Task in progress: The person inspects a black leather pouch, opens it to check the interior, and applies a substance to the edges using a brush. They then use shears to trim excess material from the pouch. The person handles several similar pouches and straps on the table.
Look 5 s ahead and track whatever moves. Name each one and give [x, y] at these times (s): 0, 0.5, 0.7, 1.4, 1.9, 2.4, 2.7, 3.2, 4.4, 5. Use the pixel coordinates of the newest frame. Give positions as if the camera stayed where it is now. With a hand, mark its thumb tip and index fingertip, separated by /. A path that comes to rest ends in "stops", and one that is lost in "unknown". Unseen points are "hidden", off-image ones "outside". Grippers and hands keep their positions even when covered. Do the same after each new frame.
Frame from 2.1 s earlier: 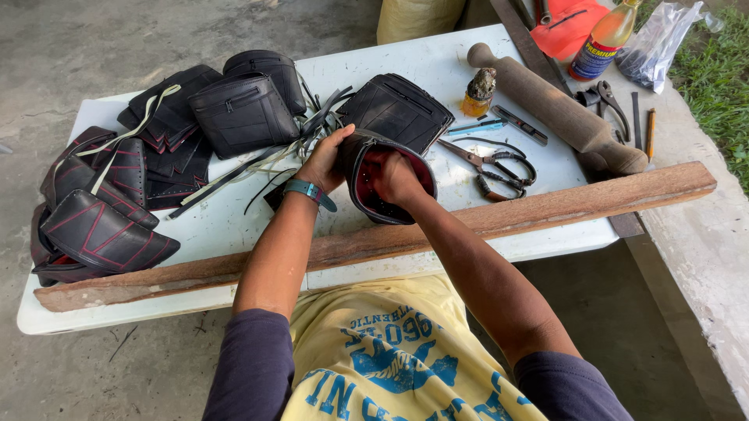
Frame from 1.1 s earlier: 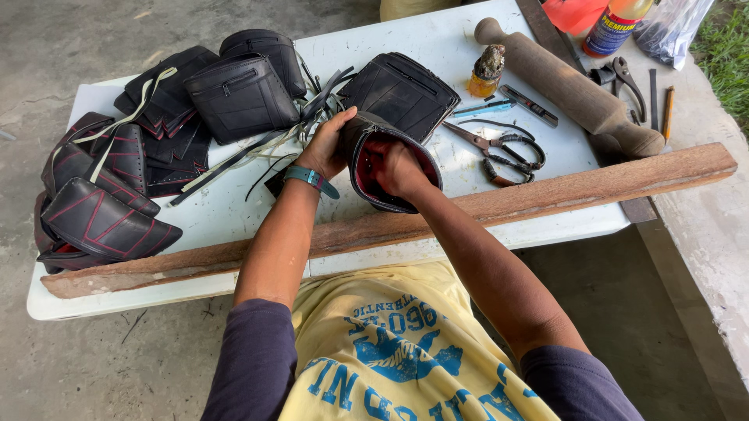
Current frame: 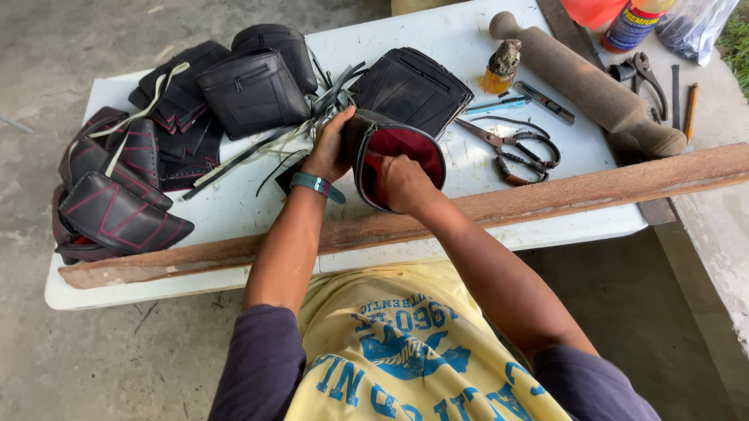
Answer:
black leather pouch with red lining: [391, 158] [392, 164] [394, 163] [396, 158] [466, 144] [408, 160] [419, 176] [424, 178] [426, 170] [427, 168]
left hand: [351, 104]/[367, 111] [356, 105]/[371, 111] [358, 105]/[370, 110] [357, 103]/[369, 106] [393, 192]/[384, 166] [382, 105]/[394, 102] [400, 114]/[411, 109] [408, 109]/[419, 110] stops
right hand: [381, 177]/[386, 171] [386, 187]/[389, 187] [388, 187]/[390, 185] [397, 187]/[391, 178] [457, 196]/[450, 151] [367, 216]/[373, 194] [407, 216]/[408, 203] [410, 216]/[414, 199] [402, 183]/[402, 156] [402, 175]/[409, 141]

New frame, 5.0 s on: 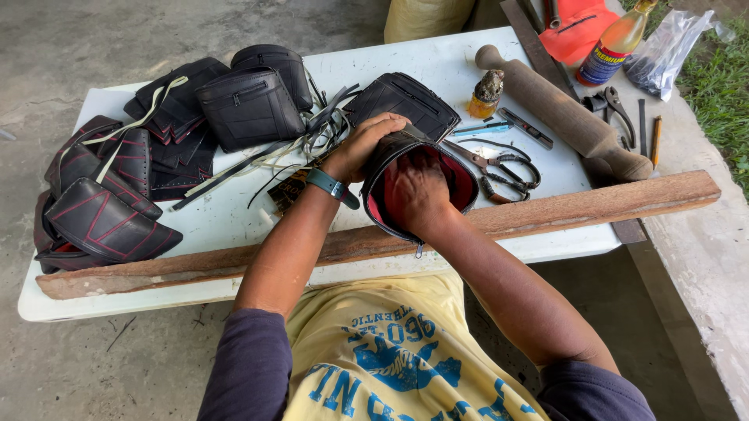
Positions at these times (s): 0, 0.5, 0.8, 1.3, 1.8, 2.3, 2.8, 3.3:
black leather pouch with red lining: [415, 181] [417, 179] [423, 182] [399, 190] [387, 183] [371, 142] [361, 172] [367, 192]
left hand: [398, 121]/[412, 128] [398, 120]/[412, 125] [399, 123]/[414, 124] [375, 121]/[391, 122] [347, 103]/[366, 96] [302, 151]/[297, 120] [378, 214]/[357, 195] [202, 191]/[203, 190]
right hand: [391, 187]/[399, 156] [392, 187]/[401, 167] [398, 186]/[396, 159] [398, 200]/[380, 184] [457, 171]/[422, 168] [419, 152]/[418, 155] [397, 172]/[415, 168] [412, 176]/[426, 154]

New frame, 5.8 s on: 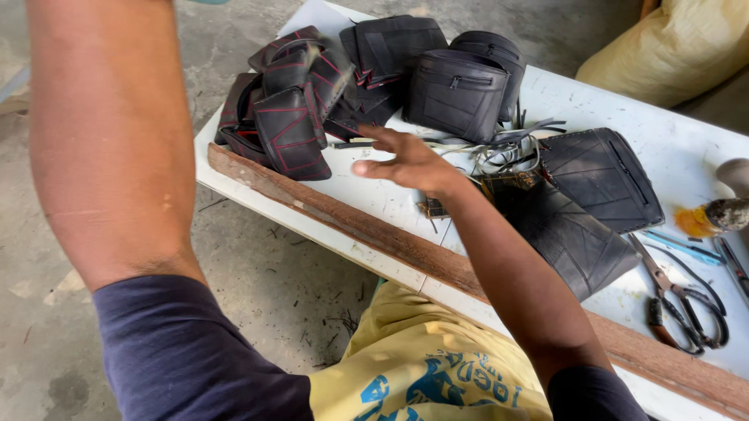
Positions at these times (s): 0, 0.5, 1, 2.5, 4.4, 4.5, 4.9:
short black and cream strip: hidden hidden hidden hidden hidden [373, 80] [519, 157]
long black and cream strip: hidden [455, 134] [329, 70] [353, 91] stops
tangled bunch of leather strips: [491, 147] [491, 147] [474, 158] [466, 160] [465, 162] [464, 157] [505, 175]
right hand: [357, 163]/[369, 120] [405, 117]/[405, 93] [521, 148]/[515, 141] [431, 213]/[434, 209] [458, 177]/[462, 170] [456, 181]/[467, 172] [627, 190]/[610, 135]

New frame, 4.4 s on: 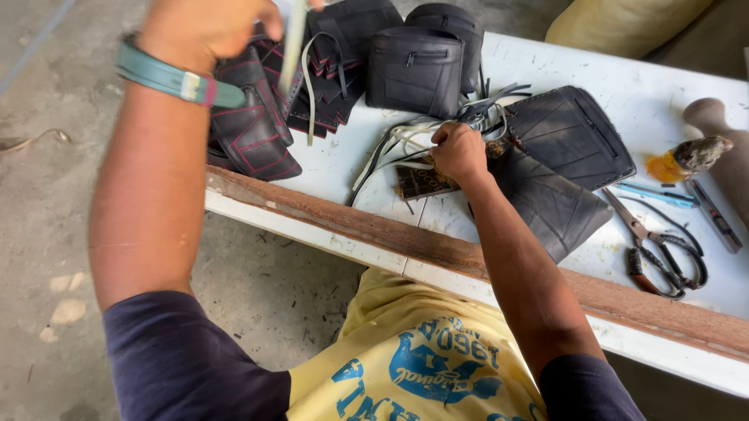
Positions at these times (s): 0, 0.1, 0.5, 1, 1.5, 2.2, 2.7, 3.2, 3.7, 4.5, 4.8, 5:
black leather pouch with red lining: [547, 205] [547, 205] [547, 205] [547, 205] [515, 195] [525, 177] [548, 206] [551, 203] [549, 200] [514, 139] [548, 89] [552, 90]
short black and cream strip: hidden [312, 53] [463, 111] [583, 170] [710, 171] [626, 154] [579, 184] [598, 190] [608, 187] [625, 88] [645, 78] [639, 97]
tangled bunch of leather strips: [433, 131] [431, 126] [469, 145] stops
right hand: [431, 148]/[434, 141] [428, 153]/[439, 142] [578, 132]/[559, 78] [603, 181]/[605, 157] [740, 167]/[730, 153] [645, 151]/[649, 147] [586, 180]/[584, 184] [618, 188]/[613, 195] [629, 180]/[628, 184] [670, 174]/[652, 182] [648, 160]/[623, 172] [642, 162]/[623, 167]

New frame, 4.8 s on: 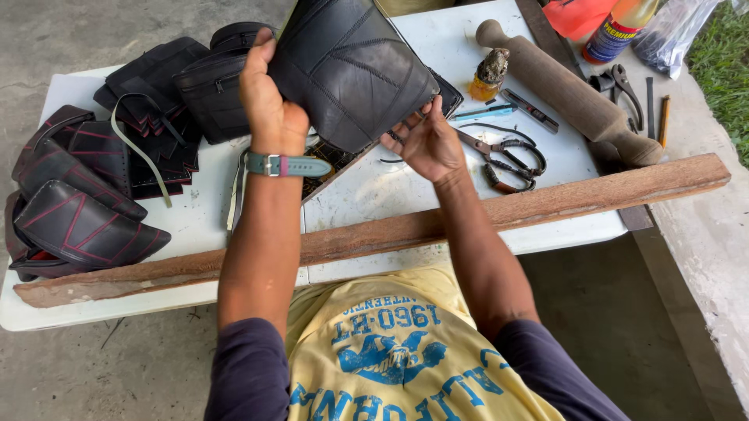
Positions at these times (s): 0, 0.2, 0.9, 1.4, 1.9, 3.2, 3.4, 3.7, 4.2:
black leather pouch with red lining: [349, 70] [359, 70] [381, 150] [383, 151] [372, 141] stops
short black and cream strip: [400, 35] [412, 51] [420, 53] [341, 53] [296, 229] [317, 255] [274, 208] hidden hidden
tangled bunch of leather strips: [240, 175] [240, 175] [240, 175] [240, 175] [240, 175] [257, 132] [250, 130] [273, 134] [275, 126]
left hand: [265, 40]/[266, 27] [277, 40]/[280, 27] [323, 126]/[334, 126] [333, 141]/[344, 162] [152, 164]/[189, 147] [235, 200]/[231, 203] [232, 191]/[234, 197] [242, 201]/[240, 202] [242, 197]/[230, 189]
right hand: [438, 98]/[425, 115] [439, 101]/[425, 110] outside/[499, 19] outside/[347, 3] [282, 240]/[282, 236] [282, 239]/[275, 233] [281, 206]/[271, 199] [275, 197]/[260, 194] [367, 198]/[349, 189]

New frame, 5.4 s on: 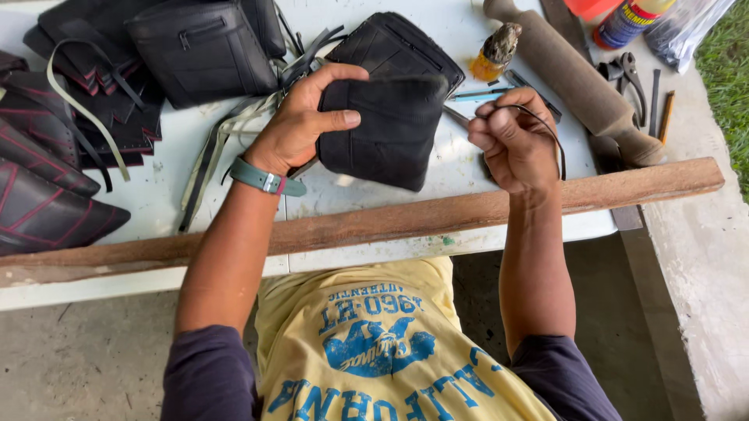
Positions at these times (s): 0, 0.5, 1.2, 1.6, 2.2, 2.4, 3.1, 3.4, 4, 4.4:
black leather pouch with red lining: [380, 129] [379, 149] [408, 145] [374, 127] [343, 119] [338, 123] [347, 118] [339, 128] [348, 108] [348, 108]
short black and cream strip: [536, 117] [476, 128] [555, 120] [539, 151] [467, 174] [461, 168] [460, 167] [455, 161] [455, 161] hidden
small jar of amber glue: [486, 68] [486, 68] [486, 68] [486, 68] [486, 68] [486, 68] [486, 68] [486, 68] [469, 75] [449, 151]
crusty glue jar cover: [502, 43] [502, 43] [502, 43] [502, 43] [502, 43] [502, 43] [502, 43] [502, 43] [505, 48] [560, 90]
left hand: [356, 128]/[365, 90] [395, 165]/[392, 108] [429, 174]/[438, 117] [379, 113]/[361, 74] [264, 70]/[307, 69] [262, 73]/[305, 70] [293, 72]/[301, 71] [347, 91]/[335, 73] [478, 124]/[459, 24] [465, 178]/[449, 139]
right hand: [498, 118]/[501, 105] [437, 126]/[439, 119] [528, 114]/[533, 100] [489, 137]/[495, 131] [489, 167]/[481, 165] [490, 162]/[483, 158] [495, 158]/[481, 153] [500, 115]/[518, 96] [483, 78]/[511, 31] [544, 113]/[566, 66]

